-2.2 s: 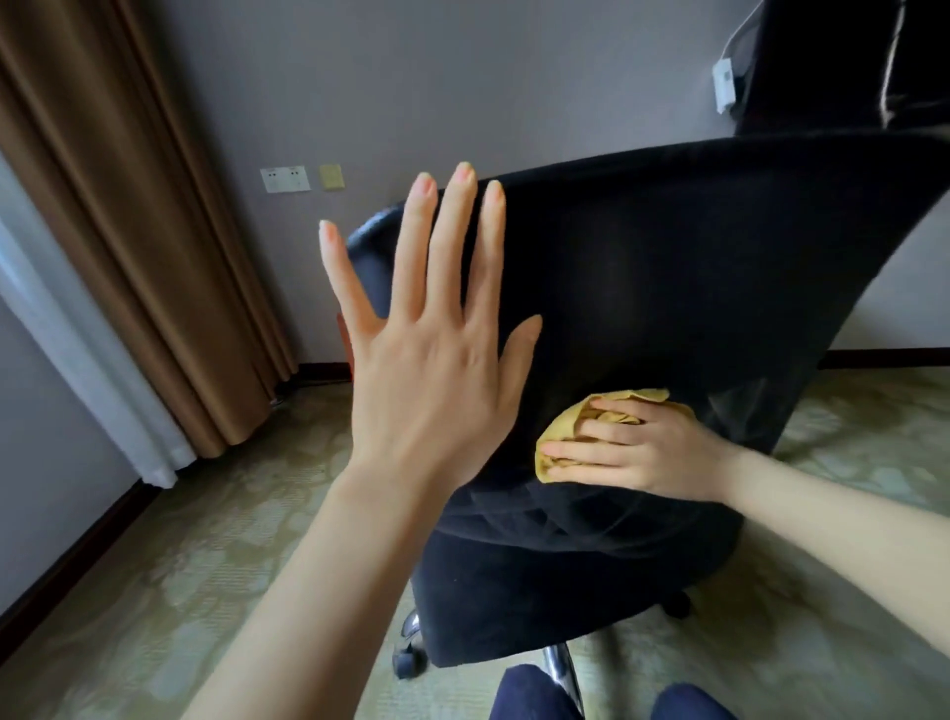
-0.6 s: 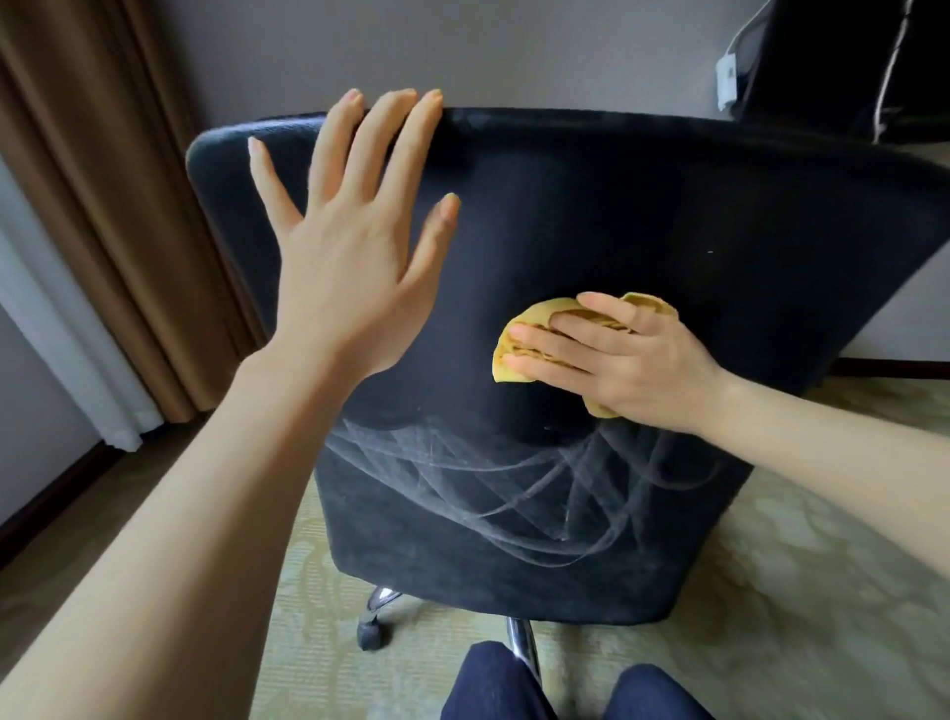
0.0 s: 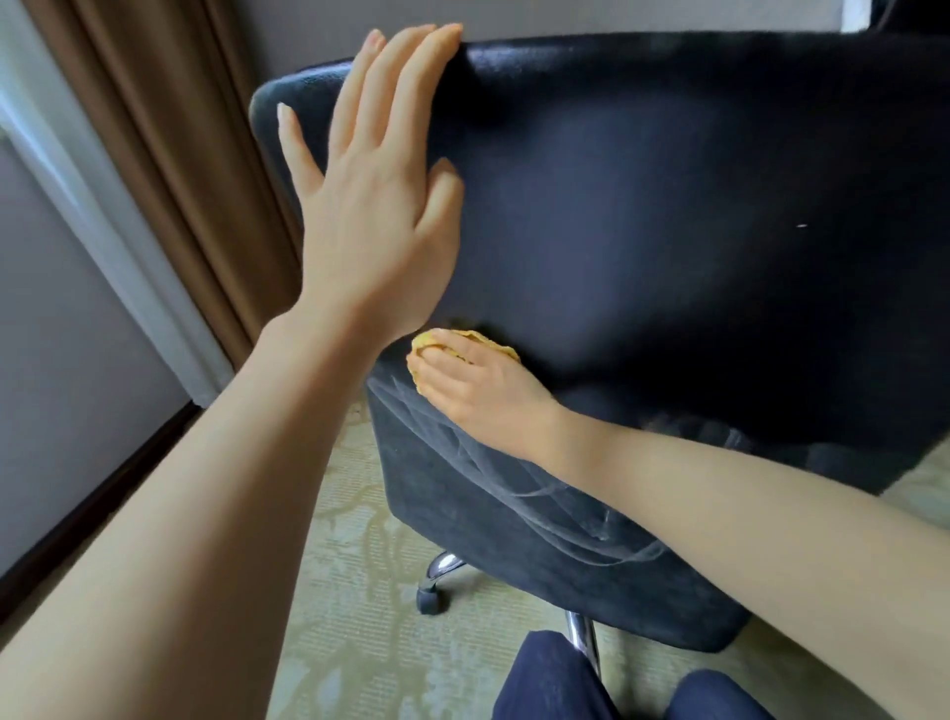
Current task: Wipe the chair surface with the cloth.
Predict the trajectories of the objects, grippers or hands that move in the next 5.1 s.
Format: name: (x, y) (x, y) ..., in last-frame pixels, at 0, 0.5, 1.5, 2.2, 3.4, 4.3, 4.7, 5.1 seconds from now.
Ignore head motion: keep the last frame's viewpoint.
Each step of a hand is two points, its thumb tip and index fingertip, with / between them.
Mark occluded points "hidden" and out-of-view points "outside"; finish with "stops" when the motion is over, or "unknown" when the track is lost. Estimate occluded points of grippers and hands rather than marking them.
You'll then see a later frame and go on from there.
yellow cleaning cloth: (457, 356) (623, 441) (580, 441) (877, 309) (809, 487) (672, 466) (853, 501) outside
black leather office chair: (594, 327) (600, 353) (619, 365) (608, 376) (620, 373) (620, 365) (616, 375) (612, 374)
left hand: (426, 172)/(442, 27) (378, 116)/(383, 41) (658, 123)/(657, 33) (658, 108)/(671, 31) (688, 160)/(689, 37) (661, 171)/(677, 31) (685, 169)/(696, 33) (693, 161)/(695, 37)
right hand: (454, 387)/(428, 365) (615, 462)/(602, 450) (589, 482)/(547, 442) (792, 315)/(723, 300) (805, 497)/(744, 476) (672, 481)/(621, 457) (854, 523)/(783, 513) outside/(946, 298)

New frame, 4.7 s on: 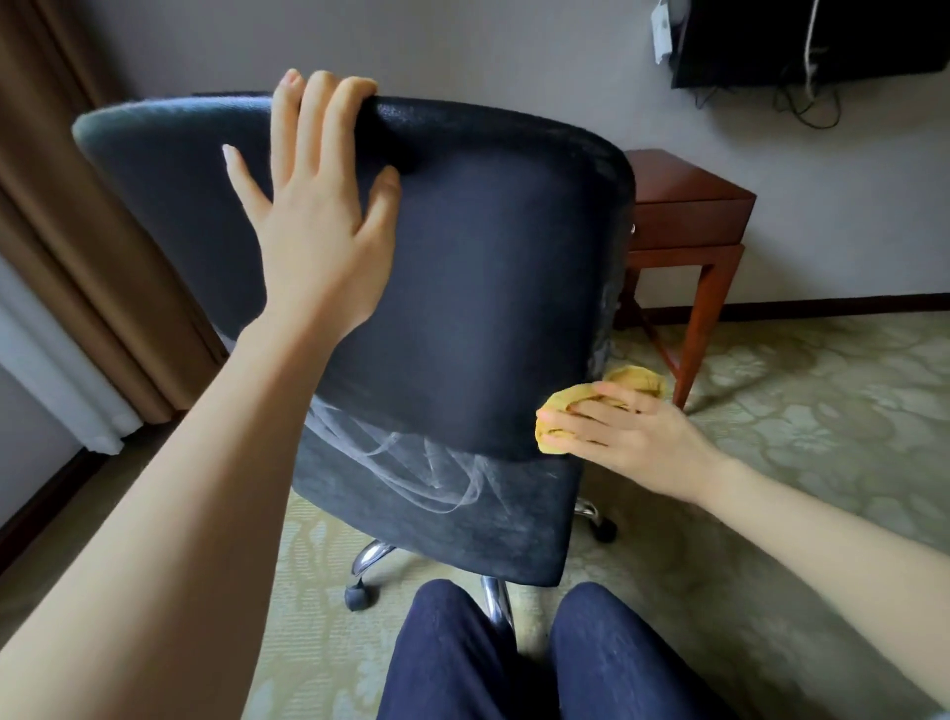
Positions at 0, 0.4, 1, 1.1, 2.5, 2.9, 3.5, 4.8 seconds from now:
yellow cleaning cloth: (597, 404) (635, 257) (602, 377) (590, 408) (585, 453) (553, 461) (481, 478) (334, 397)
black leather office chair: (416, 334) (413, 333) (406, 338) (409, 337) (413, 325) (413, 325) (413, 325) (377, 315)
left hand: (375, 174)/(364, 86) (377, 168)/(363, 88) (383, 175)/(351, 72) (407, 205)/(358, 89) (534, 488)/(506, 426) (480, 501)/(451, 444) (480, 526)/(438, 456) (247, 373)/(232, 356)
right hand: (592, 418)/(561, 424) (617, 258)/(562, 246) (606, 388)/(556, 368) (598, 433)/(560, 385) (583, 473)/(585, 412) unknown

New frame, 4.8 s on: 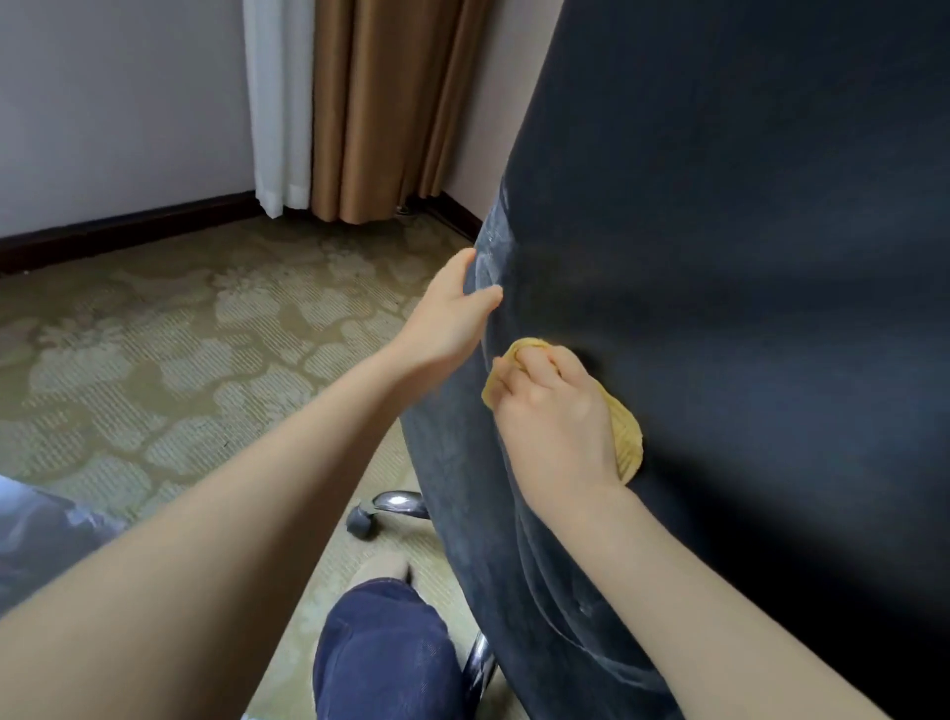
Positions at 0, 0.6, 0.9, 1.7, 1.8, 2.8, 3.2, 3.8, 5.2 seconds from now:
yellow cleaning cloth: (564, 404) (694, 562) (757, 486) (526, 417) (526, 422) (702, 339) (542, 411) (746, 609) (663, 601)
black leather office chair: (698, 341) (762, 344) (784, 357) (741, 403) (743, 398) (814, 400) (785, 393) (816, 409) (756, 420)
left hand: (495, 290)/(487, 248) (494, 337)/(520, 256) (452, 382)/(522, 297) (426, 480)/(472, 398) (434, 473)/(473, 393) (445, 478)/(478, 361) (452, 490)/(489, 368) (462, 501)/(479, 387) (484, 547)/(468, 443)
right hand: (511, 389)/(507, 385) (638, 557)/(603, 518) (712, 461)/(654, 426) (474, 445)/(461, 401) (476, 459)/(456, 406) (649, 311)/(592, 280) (500, 424)/(483, 383) (737, 608)/(676, 569) (668, 618)/(626, 586)

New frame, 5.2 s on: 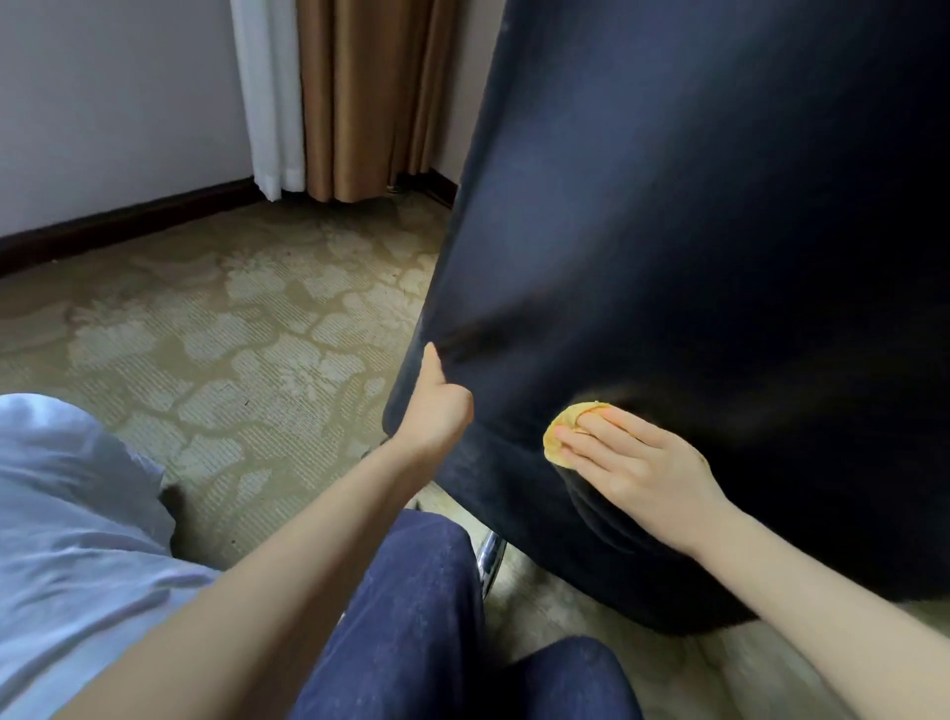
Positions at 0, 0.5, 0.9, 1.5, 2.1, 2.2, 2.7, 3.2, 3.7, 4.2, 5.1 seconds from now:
yellow cleaning cloth: (597, 438) (652, 257) (544, 357) (684, 503) (667, 409) (629, 433) (672, 552) (702, 444) (638, 537) (844, 568) outside
black leather office chair: (668, 297) (692, 312) (661, 335) (707, 343) (696, 353) (692, 356) (689, 350) (686, 361) (694, 361) (743, 339) outside
left hand: (457, 409)/(445, 339) (509, 422)/(464, 358) (471, 431)/(460, 368) (541, 463)/(493, 384) (530, 455)/(491, 373) (523, 446)/(483, 366) (504, 395)/(472, 335) (544, 403)/(519, 369) (535, 396)/(508, 366) (540, 410)/(553, 398) outside
right hand: (598, 446)/(571, 434) (646, 248)/(601, 254) (523, 372)/(507, 351) (692, 500)/(654, 491) (657, 412)/(627, 392) (626, 439)/(598, 420) (663, 571)/(636, 536) (690, 453)/(656, 433) (628, 560)/(608, 531) (856, 580)/(808, 561) outside

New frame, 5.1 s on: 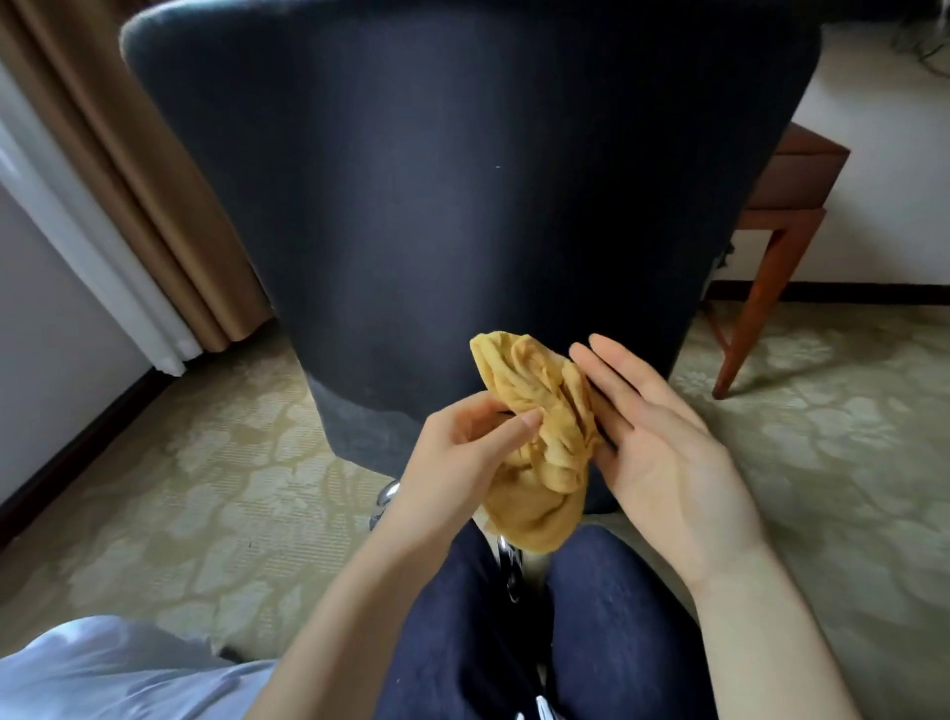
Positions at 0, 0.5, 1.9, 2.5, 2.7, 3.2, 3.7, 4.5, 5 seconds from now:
yellow cleaning cloth: (536, 438) (528, 495) (471, 429) (532, 464) (544, 464) (532, 454) (504, 459) (472, 353) (529, 451)
black leather office chair: (482, 245) (482, 245) (482, 245) (482, 245) (482, 245) (482, 245) (482, 245) (482, 245) (414, 326)
left hand: (543, 407)/(558, 411) (505, 412)/(514, 454) (477, 344)/(514, 356) (469, 472)/(478, 465) (512, 511)/(517, 480) (550, 490)/(517, 451) (501, 450)/(505, 434) (388, 403)/(393, 388) (390, 385)/(403, 381)
right hand: (614, 397)/(584, 338) (561, 449)/(575, 407) (497, 459)/(482, 398) (572, 411)/(558, 397) (576, 420)/(543, 419) (548, 434)/(507, 436) (479, 483)/(514, 403) (457, 365)/(426, 353) (519, 468)/(534, 466)

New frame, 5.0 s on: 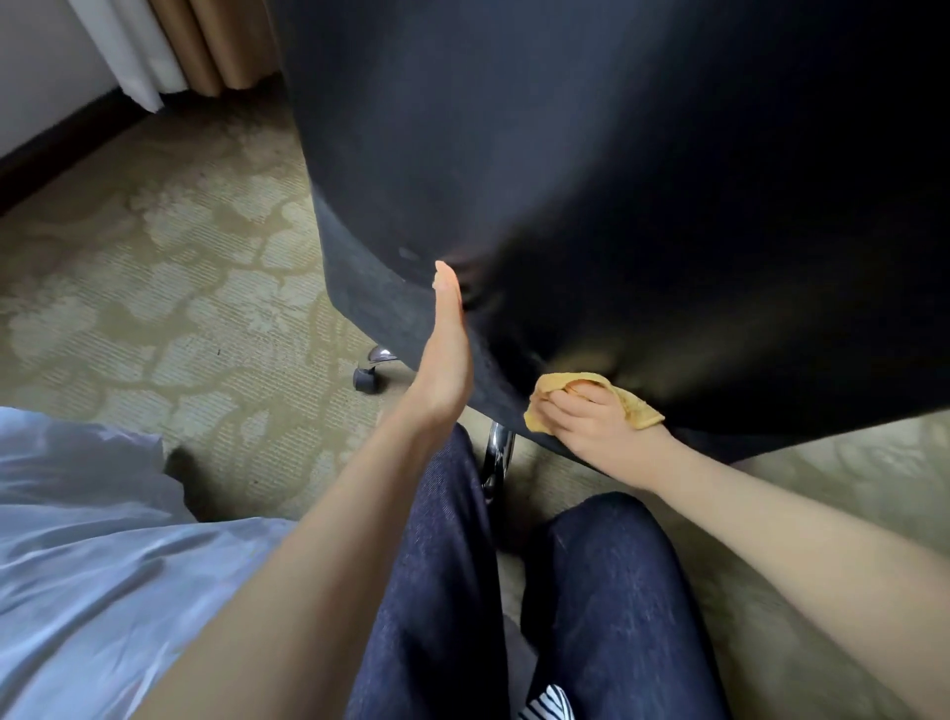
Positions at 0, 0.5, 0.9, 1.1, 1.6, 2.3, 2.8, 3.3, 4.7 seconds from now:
yellow cleaning cloth: (591, 401) (728, 325) (548, 307) (558, 359) (729, 382) (637, 423) (823, 445) (646, 432) (580, 424)
black leather office chair: (594, 200) (619, 198) (586, 207) (584, 213) (632, 190) (638, 211) (642, 229) (619, 244) (593, 256)
left hand: (449, 265)/(463, 255) (451, 275)/(472, 261) (442, 273)/(453, 268) (454, 271)/(454, 262) (418, 215)/(418, 220) unknown
right hand: (571, 420)/(586, 418) (667, 340)/(641, 329) (509, 310)/(501, 321) (514, 362)/(515, 366) (674, 371)/(639, 368) (587, 419)/(584, 412) (757, 413)/(708, 409) (585, 411)/(591, 433) (550, 441)/(552, 450)

